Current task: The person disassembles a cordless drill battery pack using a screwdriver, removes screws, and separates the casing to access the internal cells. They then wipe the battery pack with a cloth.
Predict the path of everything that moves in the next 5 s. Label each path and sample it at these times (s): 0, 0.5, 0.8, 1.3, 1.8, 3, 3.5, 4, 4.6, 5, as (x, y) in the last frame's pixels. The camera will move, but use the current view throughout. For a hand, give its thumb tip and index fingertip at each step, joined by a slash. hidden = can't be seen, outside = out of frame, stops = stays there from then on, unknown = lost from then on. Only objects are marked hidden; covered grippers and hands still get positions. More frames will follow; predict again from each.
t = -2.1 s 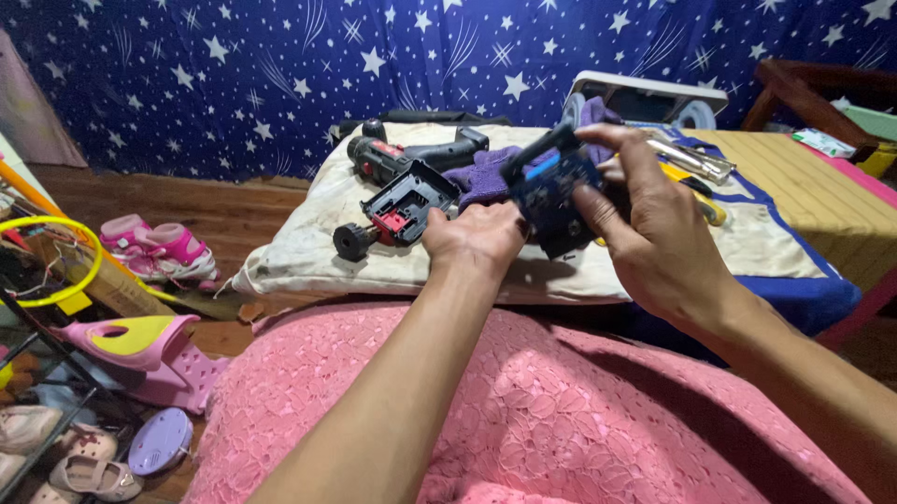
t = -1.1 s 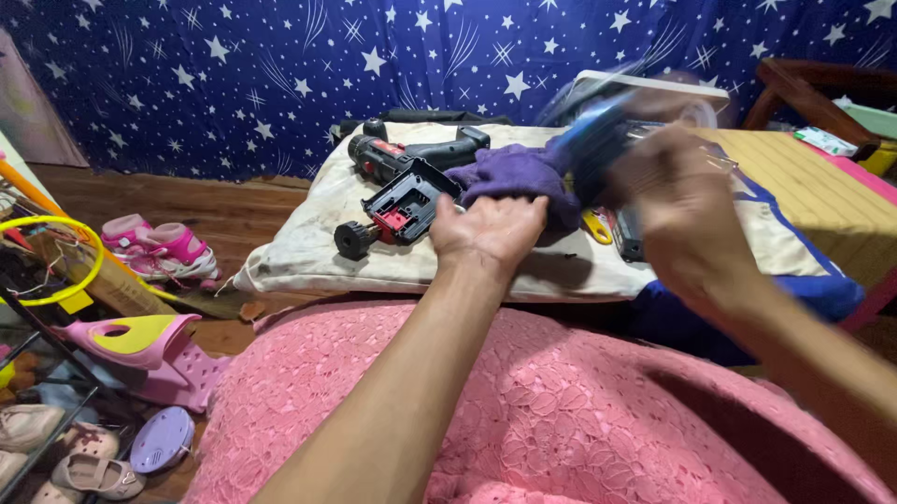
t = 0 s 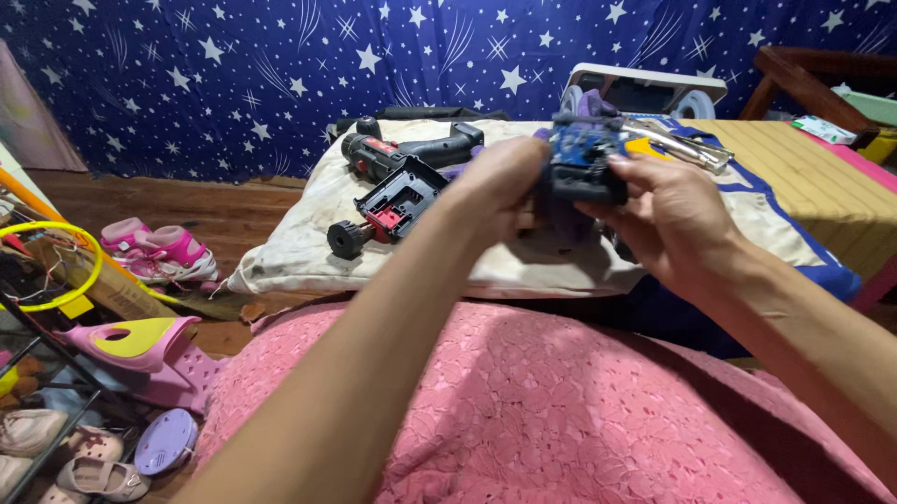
blue battery cell pack with circuit board: (584, 160) (521, 188) (520, 198) (512, 185) (552, 129) (495, 167) (470, 168) (464, 172) (450, 179) (452, 178)
black battery casing half with red latch: (402, 200) (402, 200) (406, 195) (412, 173) (434, 155) (449, 188) (452, 195) (445, 192) stops
purple cloth: (561, 210) (561, 210) (561, 210) (561, 210) (531, 174) (547, 157) stops
left hand: (557, 150)/(577, 162) (368, 161)/(365, 159) (387, 197)/(371, 196) (390, 170)/(379, 165) (419, 160)/(430, 164) (416, 174)/(438, 158) (420, 176)/(447, 156) (428, 180)/(437, 154) (435, 167)/(444, 155) (430, 167)/(445, 157)
right hand: (616, 154)/(595, 155) (545, 162)/(527, 170) (543, 161)/(499, 183) (538, 155)/(508, 165) (580, 100)/(548, 111) (521, 163)/(496, 149) (485, 179)/(472, 154) (467, 187)/(461, 163) (466, 182)/(462, 163) (468, 181)/(466, 152)

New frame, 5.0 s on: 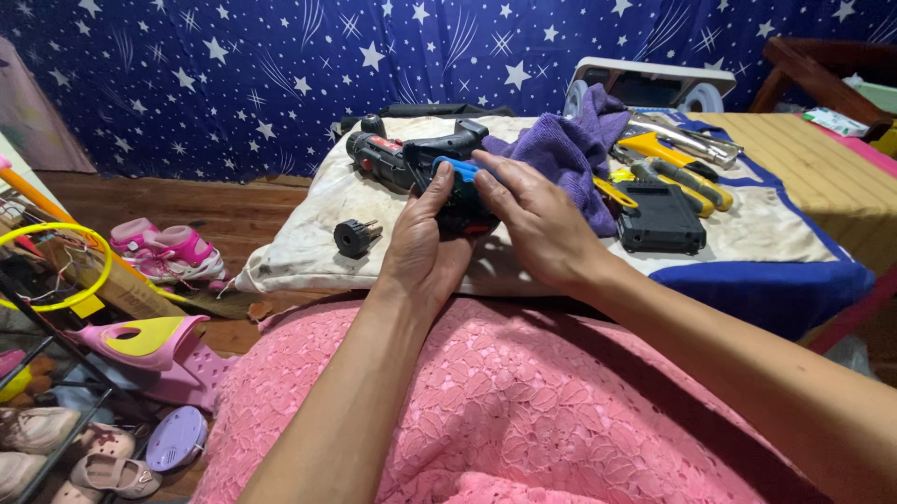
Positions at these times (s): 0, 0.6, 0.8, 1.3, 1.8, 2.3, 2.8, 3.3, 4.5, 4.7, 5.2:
blue battery cell pack with circuit board: (462, 176) (473, 188) (473, 186) (470, 177) (453, 181) (452, 181) (453, 185) (477, 177) (506, 148) (515, 140) (540, 135)
black battery casing half with red latch: (451, 196) (459, 211) (459, 209) (449, 198) (437, 203) (437, 208) (437, 210) (444, 189) (407, 158) (418, 162) (431, 160)
black battery casing half with red label: (659, 218) (647, 199) (667, 181) (549, 158) (518, 205) (514, 221) (517, 232) (526, 236) stops
left hand: (440, 166)/(456, 155) (437, 162)/(461, 166) (434, 162)/(460, 167) (438, 149)/(456, 148) (422, 149)/(446, 147) (417, 151)/(443, 151) (419, 149)/(444, 152) (457, 146)/(458, 149) (412, 122)/(417, 135) (447, 162)/(415, 142) (396, 117)/(448, 133)
right hand: (479, 179)/(477, 150) (607, 217)/(663, 179) (633, 213)/(685, 175) (583, 141)/(555, 143) (555, 168)/(516, 190) (540, 199)/(532, 205) (544, 199)/(544, 199) (545, 183)/(539, 165) (522, 145)/(519, 143) (532, 144)/(526, 142) (563, 122)/(544, 143)

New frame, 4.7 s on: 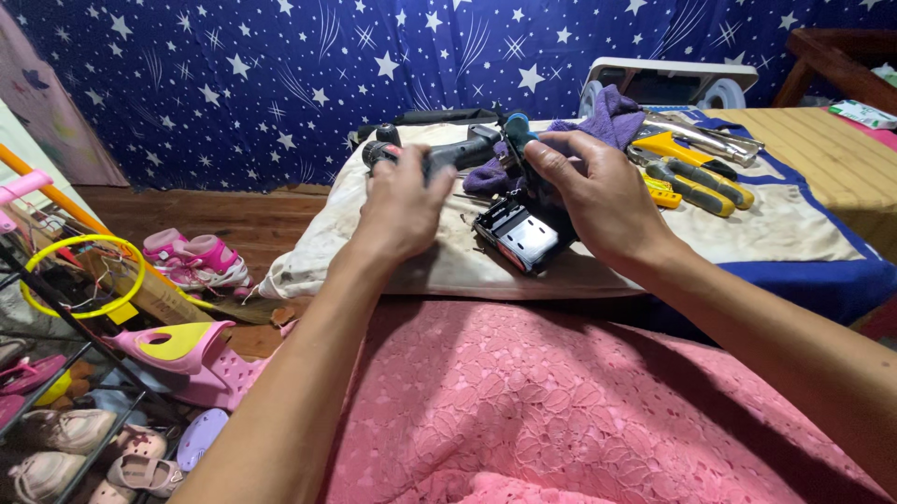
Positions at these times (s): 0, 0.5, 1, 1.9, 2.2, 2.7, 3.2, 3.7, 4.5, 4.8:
blue battery cell pack with circuit board: (519, 148) (543, 142) (513, 168) (498, 166) (494, 170) (494, 185) (478, 190) (477, 196) (438, 196) (451, 200)
black battery casing half with red latch: (425, 171) (437, 168) (461, 183) (479, 183) (481, 196) (473, 198) (469, 220) (472, 231) (440, 230) (455, 234)
left hand: (453, 170)/(422, 152) (403, 128)/(454, 142) (423, 161)/(466, 155) (448, 158)/(479, 148) (452, 160)/(484, 150) (483, 164)/(483, 159) (450, 165)/(475, 172) (461, 177)/(480, 181) (416, 177)/(443, 178) (430, 179)/(458, 181)
right hand: (534, 151)/(530, 150) (565, 130)/(547, 151) (526, 152)/(513, 165) (501, 175)/(513, 169) (492, 182)/(511, 173) (476, 201)/(517, 176) (479, 198)/(496, 173) (476, 216)/(500, 189) (527, 232)/(568, 230) (530, 235)/(562, 238)

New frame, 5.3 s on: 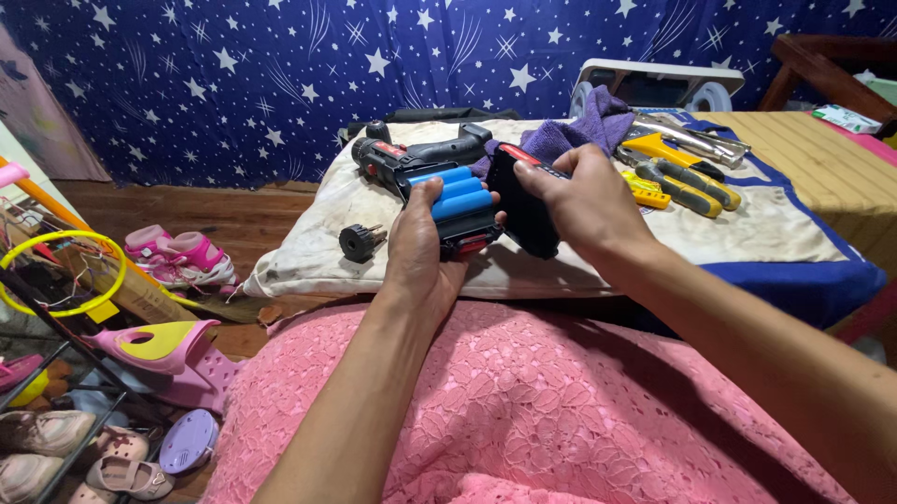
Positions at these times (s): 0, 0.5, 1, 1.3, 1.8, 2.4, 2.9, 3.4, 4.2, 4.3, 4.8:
blue battery cell pack with circuit board: (457, 195) (451, 184) (455, 185) (451, 190) (470, 198) (458, 206) (462, 203) (446, 214) hidden hidden hidden
black battery casing half with red label: (526, 199) (497, 196) (524, 194) (530, 187) (518, 189) (507, 220) (502, 186) (462, 193) (451, 203) stops
left hand: (433, 177)/(462, 177) (431, 166)/(456, 164) (426, 163)/(455, 162) (423, 167)/(450, 164) (452, 178)/(477, 182) (439, 183)/(458, 183) (440, 181)/(462, 174) (429, 177)/(460, 171) (412, 184)/(461, 170) (415, 183)/(464, 174) (442, 187)/(463, 182)
right hand: (520, 167)/(546, 180) (520, 163)/(498, 184) (550, 155)/(506, 182) (559, 162)/(504, 176) (547, 211)/(524, 123) (515, 195)/(509, 202) (511, 175)/(499, 174) (466, 184)/(479, 166) (457, 208)/(472, 176) (473, 199)/(464, 176) (483, 197)/(473, 185)

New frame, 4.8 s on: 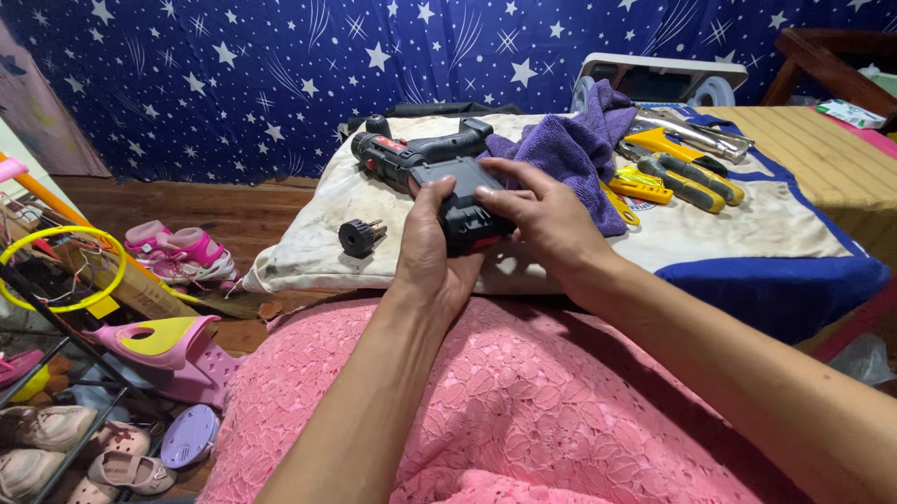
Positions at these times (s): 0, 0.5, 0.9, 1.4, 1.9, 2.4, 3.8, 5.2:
black battery casing half with red latch: (476, 239) (470, 237) (451, 192) (461, 194) (471, 211) (472, 208) (417, 221) (423, 235)
black battery casing half with red label: (461, 200) (462, 185) (454, 174) (463, 173) (470, 176) (468, 175) (419, 205) (422, 207)
left hand: (446, 181)/(467, 177) (448, 170)/(461, 163) (453, 144)/(450, 145) (462, 158)/(453, 135) (473, 192)/(455, 154) (467, 194)/(445, 168) (437, 187)/(430, 172) (429, 191)/(432, 181)
right hand: (488, 192)/(477, 179) (496, 190)/(492, 204) (487, 198)/(481, 204) (488, 190)/(484, 170) (482, 202)/(488, 148) (500, 194)/(503, 157) (505, 216)/(501, 201) (494, 190)/(493, 187)

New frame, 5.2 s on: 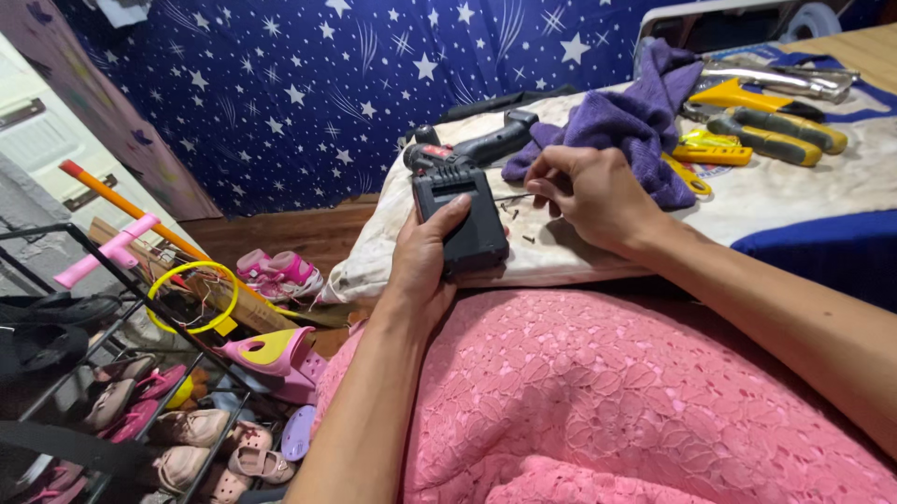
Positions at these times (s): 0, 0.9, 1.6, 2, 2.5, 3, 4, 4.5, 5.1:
black battery casing half with red latch: (465, 245) (465, 230) (467, 228) (465, 225) (461, 222) (472, 202) (476, 178) (479, 173) (479, 170)
black battery casing half with red label: (460, 217) (455, 202) (458, 202) (456, 198) (449, 198) (468, 197) stops
left hand: (463, 201)/(466, 190) (453, 179)/(455, 179) (456, 178)/(459, 175) (448, 177)/(458, 176) (439, 177)/(449, 176) (482, 183)/(460, 169) (492, 188)/(455, 162) (501, 192)/(463, 163) (499, 191)/(462, 163)
right hand: (531, 186)/(531, 184) (518, 215)/(514, 208) (510, 217)/(515, 207) (506, 215)/(510, 204) (500, 218)/(500, 206) (508, 158)/(507, 155) (505, 144)/(505, 140) stops

